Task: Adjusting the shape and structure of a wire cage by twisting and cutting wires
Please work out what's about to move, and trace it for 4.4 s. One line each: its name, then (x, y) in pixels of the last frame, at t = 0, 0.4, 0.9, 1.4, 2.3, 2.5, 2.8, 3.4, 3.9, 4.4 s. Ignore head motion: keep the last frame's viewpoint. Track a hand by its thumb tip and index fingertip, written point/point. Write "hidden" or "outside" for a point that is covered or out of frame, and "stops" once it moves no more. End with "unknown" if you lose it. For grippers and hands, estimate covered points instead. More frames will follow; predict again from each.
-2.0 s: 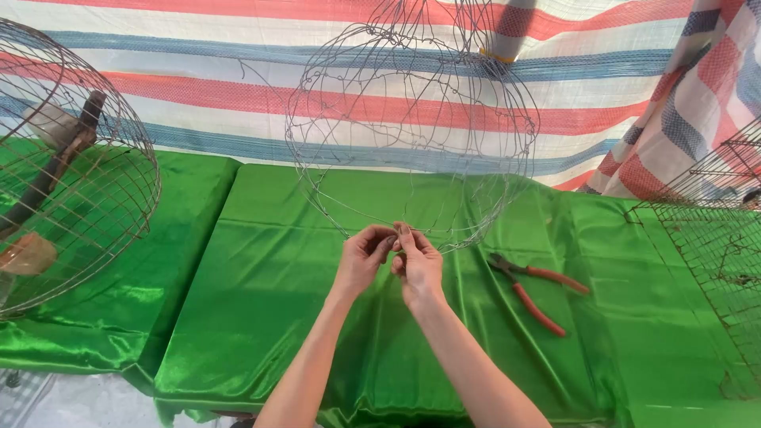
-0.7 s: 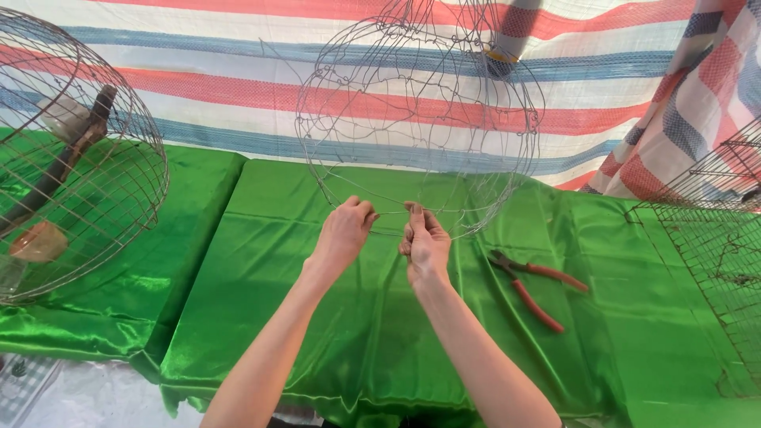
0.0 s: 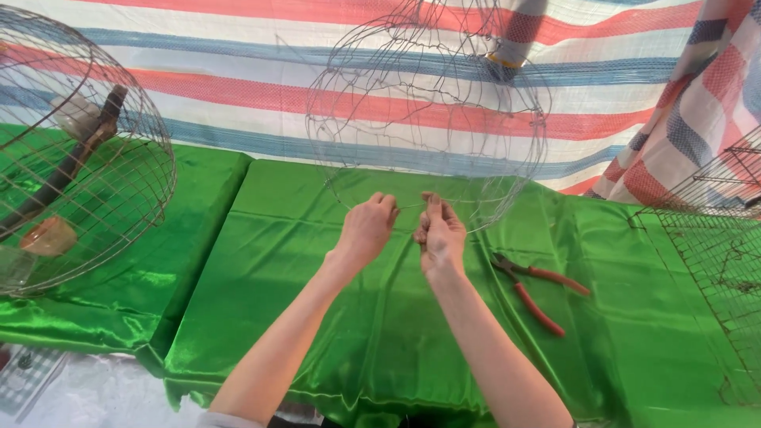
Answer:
left hand: (395, 211)/(391, 215) (374, 251)/(381, 229) (356, 215)/(370, 207) (374, 190)/(388, 203) (416, 212)/(413, 226) (425, 203)/(399, 221) (411, 203)/(405, 237) (411, 206)/(414, 222) (404, 215)/(408, 231) (408, 216)/(411, 219)
right hand: (435, 199)/(426, 195) (439, 196)/(429, 195) (441, 197)/(431, 196) (440, 201)/(429, 199) (425, 207)/(417, 205) (424, 210)/(419, 210) (420, 210)/(414, 209) (418, 214)/(411, 213) (418, 236)/(419, 225) (417, 205)/(425, 181)

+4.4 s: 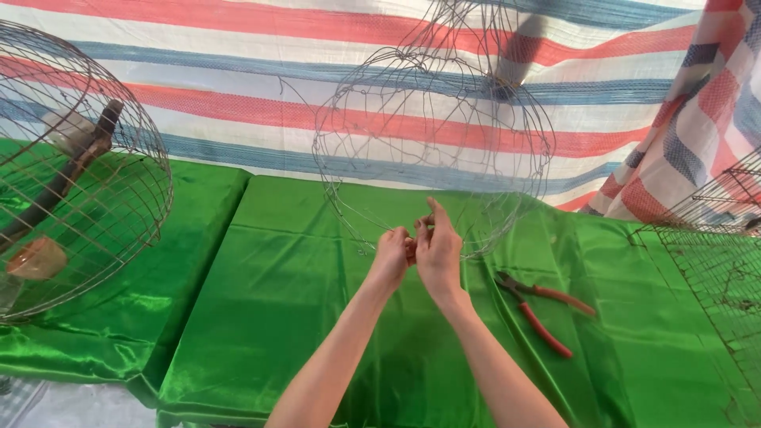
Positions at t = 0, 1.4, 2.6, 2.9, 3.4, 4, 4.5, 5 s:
left hand: (409, 232)/(411, 235) (422, 221)/(427, 204) (416, 213)/(420, 194) (422, 215)/(426, 195) (431, 241)/(432, 227) (415, 253)/(419, 250) (410, 265)/(412, 258) (409, 262)/(413, 250)
right hand: (421, 224)/(428, 200) (440, 208)/(430, 203) (426, 187)/(429, 189) (436, 186)/(428, 190) (441, 242)/(436, 219) (432, 245)/(429, 246) (408, 243)/(411, 235) (430, 199)/(500, 154)

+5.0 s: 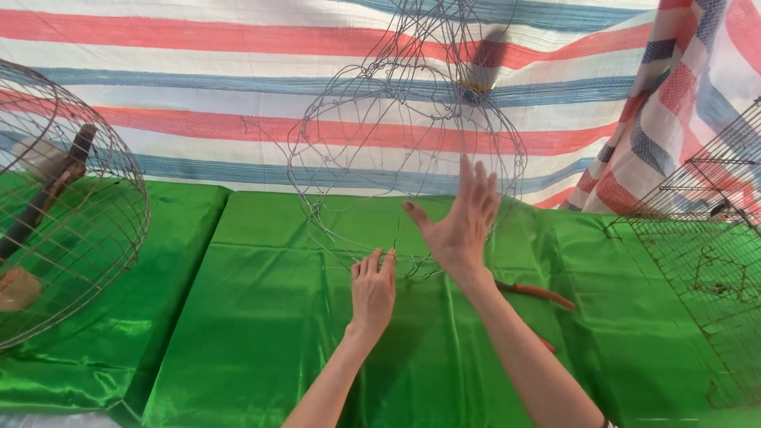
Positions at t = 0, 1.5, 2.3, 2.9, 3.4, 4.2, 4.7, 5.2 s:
left hand: (390, 268)/(394, 255) (414, 259)/(412, 251) (413, 260)/(416, 254) (409, 256)/(415, 247) (407, 257)/(413, 244) (404, 262)/(414, 256) (402, 258)/(409, 250) (369, 259)/(367, 247)
right hand: (402, 203)/(466, 156) (416, 198)/(472, 160) (425, 259)/(414, 250) (412, 257)/(416, 262) (416, 249)/(416, 263) (415, 253)/(414, 258) (413, 248)/(413, 253) (417, 237)/(413, 241)

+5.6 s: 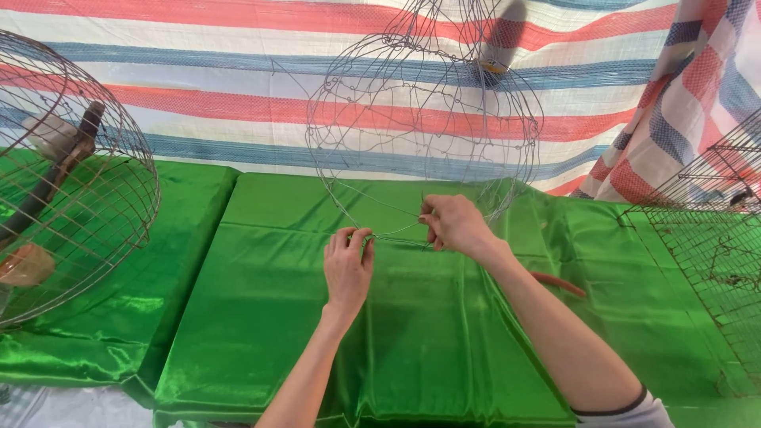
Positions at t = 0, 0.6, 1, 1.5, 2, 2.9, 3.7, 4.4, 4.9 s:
left hand: (369, 243)/(369, 235) (380, 245)/(384, 235) (417, 235)/(415, 222) (418, 220)/(420, 219) (422, 222)/(423, 220) (421, 225)/(416, 222) (422, 228)/(415, 222) (416, 231)/(410, 223) (390, 237)/(391, 219)

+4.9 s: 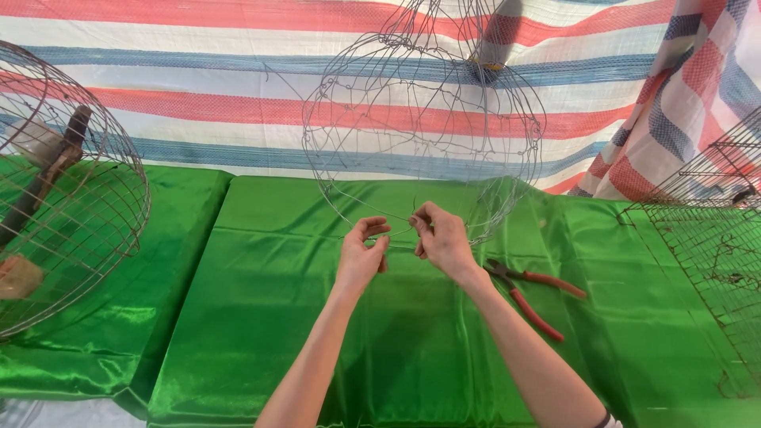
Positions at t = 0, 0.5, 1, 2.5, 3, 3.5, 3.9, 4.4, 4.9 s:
left hand: (384, 241)/(385, 222) (361, 236)/(350, 230) (361, 234)/(354, 230) (342, 214)/(344, 203) (362, 213)/(361, 200) (388, 217)/(363, 203) (398, 217)/(382, 213) (406, 206)/(383, 214) (405, 203)/(405, 192)

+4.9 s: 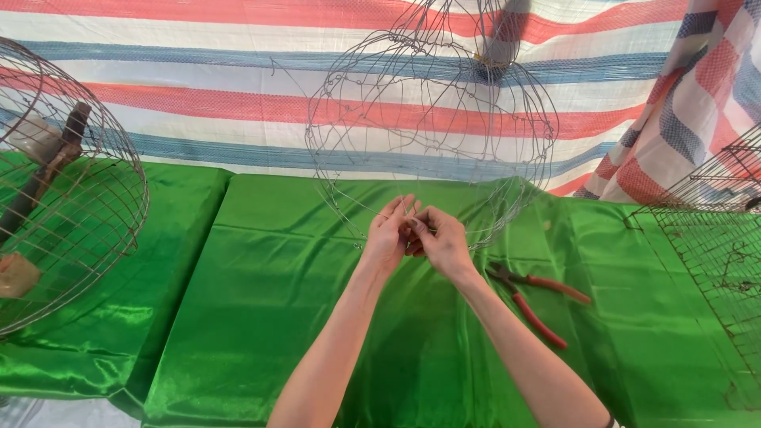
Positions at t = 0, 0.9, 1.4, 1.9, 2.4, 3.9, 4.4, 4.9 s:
left hand: (406, 207)/(406, 196) (406, 224)/(413, 185) (400, 213)/(389, 205) (396, 194)/(372, 160) (401, 186)/(413, 186) (409, 264)/(390, 245) (421, 260)/(426, 255) (412, 253)/(407, 255)
right hand: (410, 219)/(408, 227) (410, 217)/(405, 211) (410, 216)/(405, 212) (410, 218)/(405, 214) (411, 215)/(404, 216) (402, 229)/(403, 230) stops

